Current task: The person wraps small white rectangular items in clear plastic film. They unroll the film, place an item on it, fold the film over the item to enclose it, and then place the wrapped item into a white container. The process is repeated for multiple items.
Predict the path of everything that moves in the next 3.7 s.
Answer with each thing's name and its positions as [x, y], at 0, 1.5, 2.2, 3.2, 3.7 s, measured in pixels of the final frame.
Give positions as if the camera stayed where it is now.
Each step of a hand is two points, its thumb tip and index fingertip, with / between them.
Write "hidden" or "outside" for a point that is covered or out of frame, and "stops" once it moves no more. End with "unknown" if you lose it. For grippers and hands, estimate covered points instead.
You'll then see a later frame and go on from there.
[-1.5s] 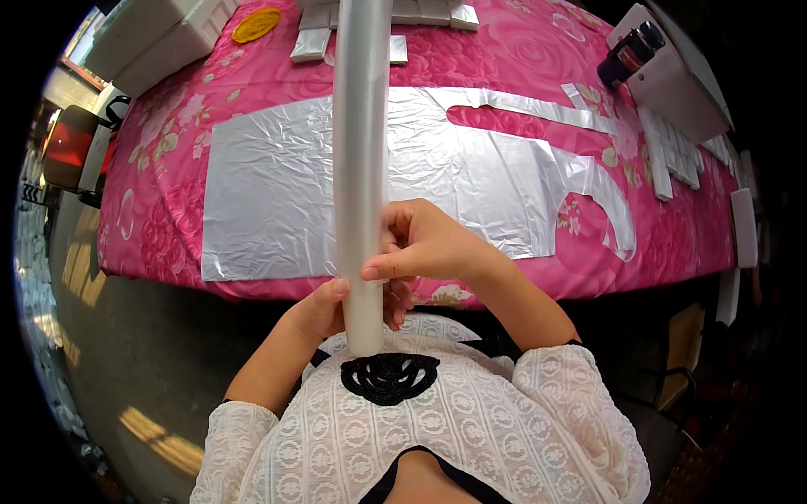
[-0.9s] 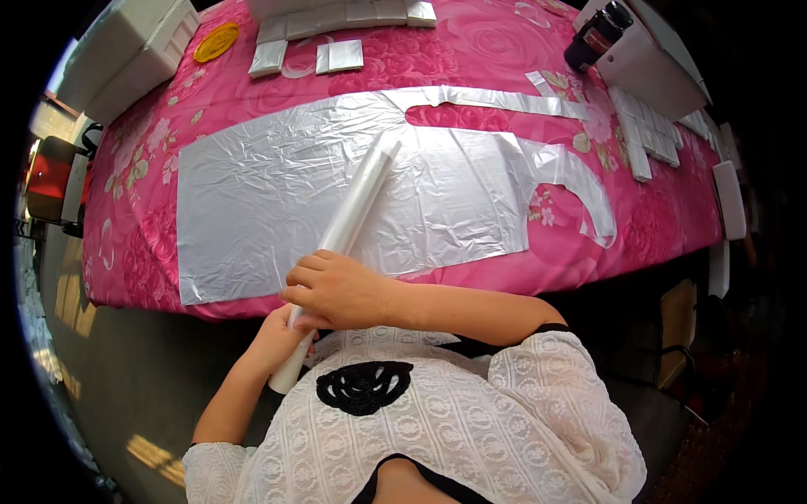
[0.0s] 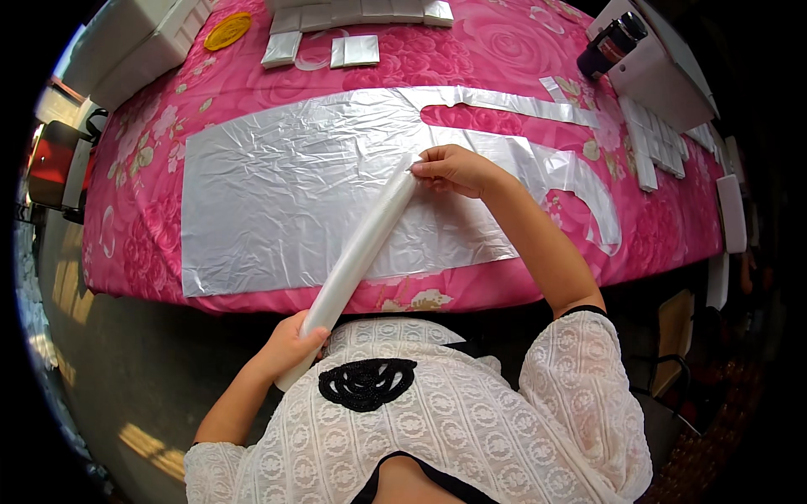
white plastic tube: [348, 271] [385, 202] [440, 203] [386, 124] [386, 124]
translucent plastic apron: [367, 239] [393, 184] [393, 218] [391, 229] [390, 209]
left hand: [328, 333]/[327, 324] [401, 327]/[405, 267] [389, 311]/[420, 274] [385, 304]/[406, 287] [375, 246]/[376, 224]
right hand: [413, 168]/[411, 173] [410, 163]/[408, 144] [473, 226]/[465, 192] [415, 276]/[389, 251] [410, 228]/[410, 226]

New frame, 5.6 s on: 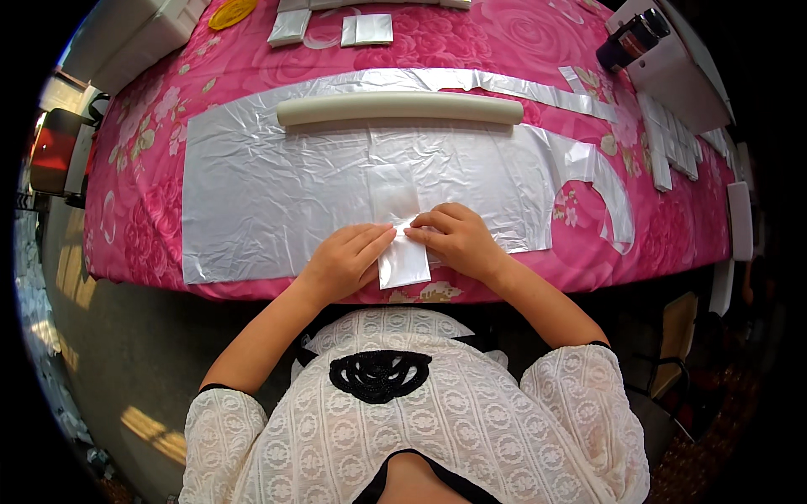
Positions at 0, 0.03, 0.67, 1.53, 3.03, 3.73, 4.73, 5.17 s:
white plastic tube: [400, 106] [400, 106] [400, 106] [400, 106] [400, 106] [408, 190] [437, 192] [434, 195]
translucent plastic apron: [400, 227] [400, 227] [394, 197] [391, 192] [386, 31] stops
translucent plastic apron: [359, 183] [359, 183] [359, 183] [359, 183] [359, 183] [359, 183] [554, 185] [381, 184]
left hand: [378, 261]/[393, 235] [378, 260]/[394, 234] [376, 220]/[364, 185] [416, 243]/[391, 172] [314, 296]/[309, 274] [422, 229]/[414, 167] [452, 219]/[446, 170] [310, 208]/[312, 211]
right hand: [427, 242]/[411, 233] [428, 243]/[412, 233] [414, 205]/[423, 215] [439, 219]/[450, 207] [395, 39]/[418, 28] [468, 209]/[470, 173] [573, 175]/[573, 171] [433, 292]/[447, 264]

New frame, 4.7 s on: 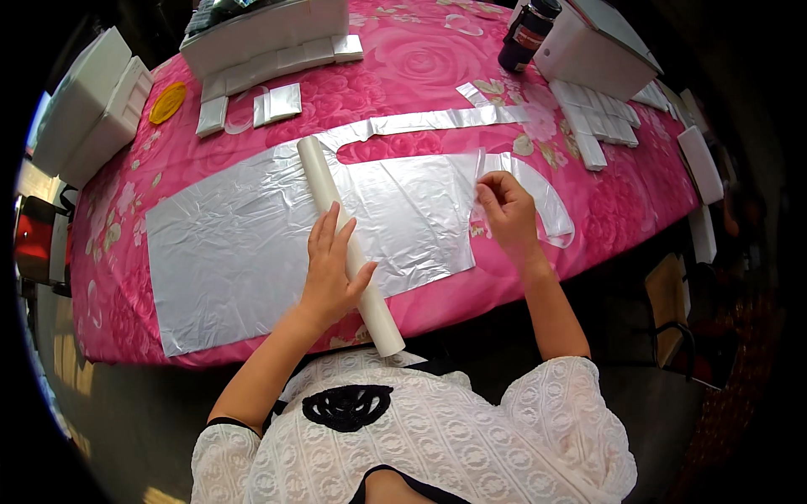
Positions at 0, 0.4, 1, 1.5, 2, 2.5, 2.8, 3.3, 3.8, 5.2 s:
white plastic tube: [349, 242] [337, 247] [343, 246] [350, 246] [348, 243] [348, 243] [348, 243] [353, 243] [288, 261] [235, 234]
translucent plastic apron: [372, 220] [304, 245] [261, 252] [254, 252] [249, 252] [247, 251] [250, 243] [244, 252] [253, 249] [229, 186]
left hand: [370, 263]/[352, 221] [251, 277]/[254, 280] [191, 275]/[191, 257] [346, 284]/[332, 236] [348, 282]/[334, 237] unknown
right hand: [478, 189]/[478, 186] [361, 332]/[367, 304] [370, 342]/[394, 341] [369, 337]/[398, 340] [331, 127]/[324, 144] [475, 47]/[450, 42] [183, 249]/[197, 238] [320, 292]/[296, 273] [278, 352]/[267, 326] [188, 228]/[208, 200]

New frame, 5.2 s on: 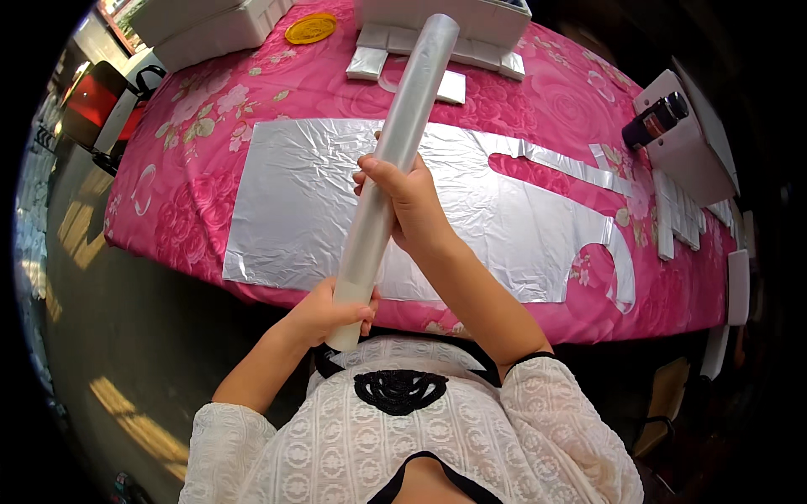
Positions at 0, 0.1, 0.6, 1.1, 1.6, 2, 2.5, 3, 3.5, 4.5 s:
white plastic tube: [382, 186] [392, 189] [401, 229] [385, 283] [379, 300] [404, 326] [459, 260] [464, 259] [531, 225] [474, 158]
translucent plastic apron: [400, 139] [414, 139] [425, 191] [418, 252] [448, 231] [475, 224] [449, 226] [439, 226] [441, 238] [442, 255]
left hand: [372, 307]/[368, 286] [365, 318]/[381, 304] [376, 296]/[384, 303] [355, 352]/[356, 349] [339, 366]/[345, 356] [326, 358]/[336, 329] [416, 323]/[437, 289] [435, 352]/[444, 296] [411, 336]/[450, 291] [415, 331]/[441, 318]
right hand: [366, 160]/[377, 142] [384, 161]/[383, 142] [395, 210]/[398, 200] [467, 188]/[462, 191] [518, 174]/[517, 179] [543, 168]/[539, 170] [483, 163]/[482, 167] [457, 261]/[454, 231] [525, 238]/[532, 210] [462, 282]/[437, 262]

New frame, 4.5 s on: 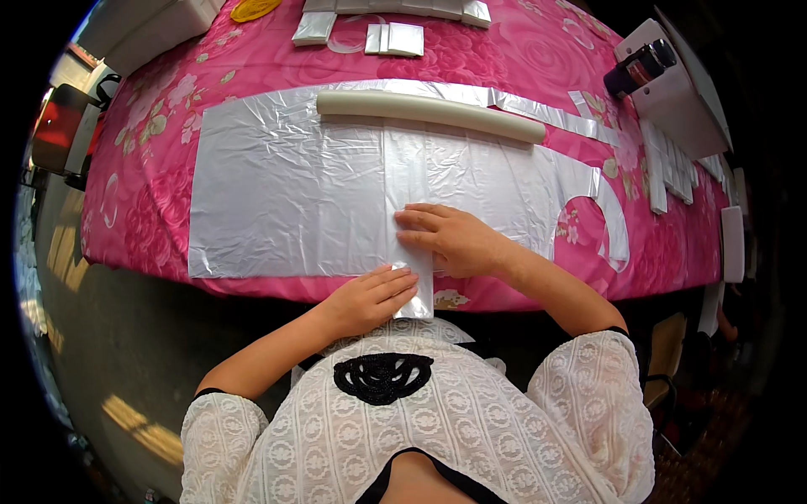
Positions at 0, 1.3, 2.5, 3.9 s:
translucent plastic apron: [409, 220] [408, 171] [410, 179] [404, 204]
left hand: [390, 306]/[415, 290] [412, 260]/[403, 205] [389, 240]/[397, 226] [389, 221]/[369, 184]
right hand: [435, 248]/[404, 229] [418, 202]/[427, 204] [431, 211]/[417, 202] [421, 207]/[425, 212]

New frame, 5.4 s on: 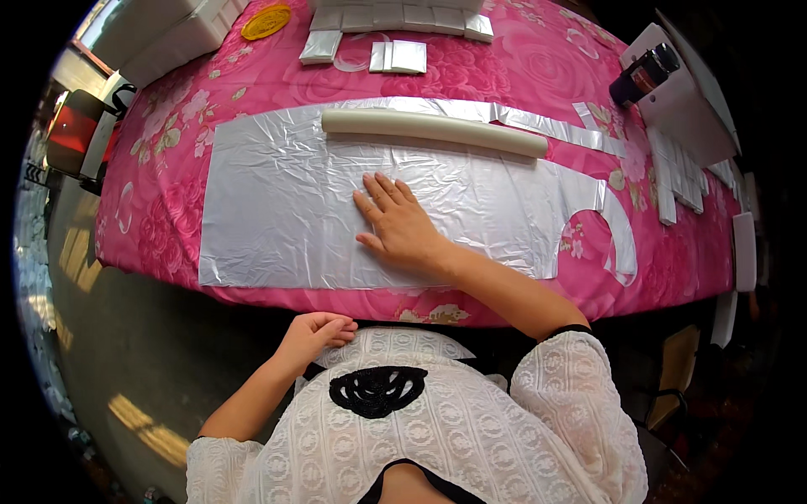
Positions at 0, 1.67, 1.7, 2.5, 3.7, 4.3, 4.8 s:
white plastic tube: [436, 129] [432, 182] [428, 198] [446, 217] stops
translucent plastic apron: [395, 214] [423, 58] stops
translucent plastic apron: [349, 208] [349, 208] [349, 208] [471, 206] [439, 219] [429, 219] [398, 213]
left hand: [339, 317]/[350, 320] [402, 265]/[401, 218] [409, 261]/[406, 210] [454, 262]/[459, 210] [414, 255]/[411, 247] [418, 239]/[413, 241] [377, 233]/[378, 238]
right hand: [358, 239]/[356, 196] [458, 232]/[471, 198] [449, 243]/[460, 209] [612, 215]/[613, 214] [429, 301]/[433, 264] [619, 217]/[617, 214] [440, 331]/[468, 317]

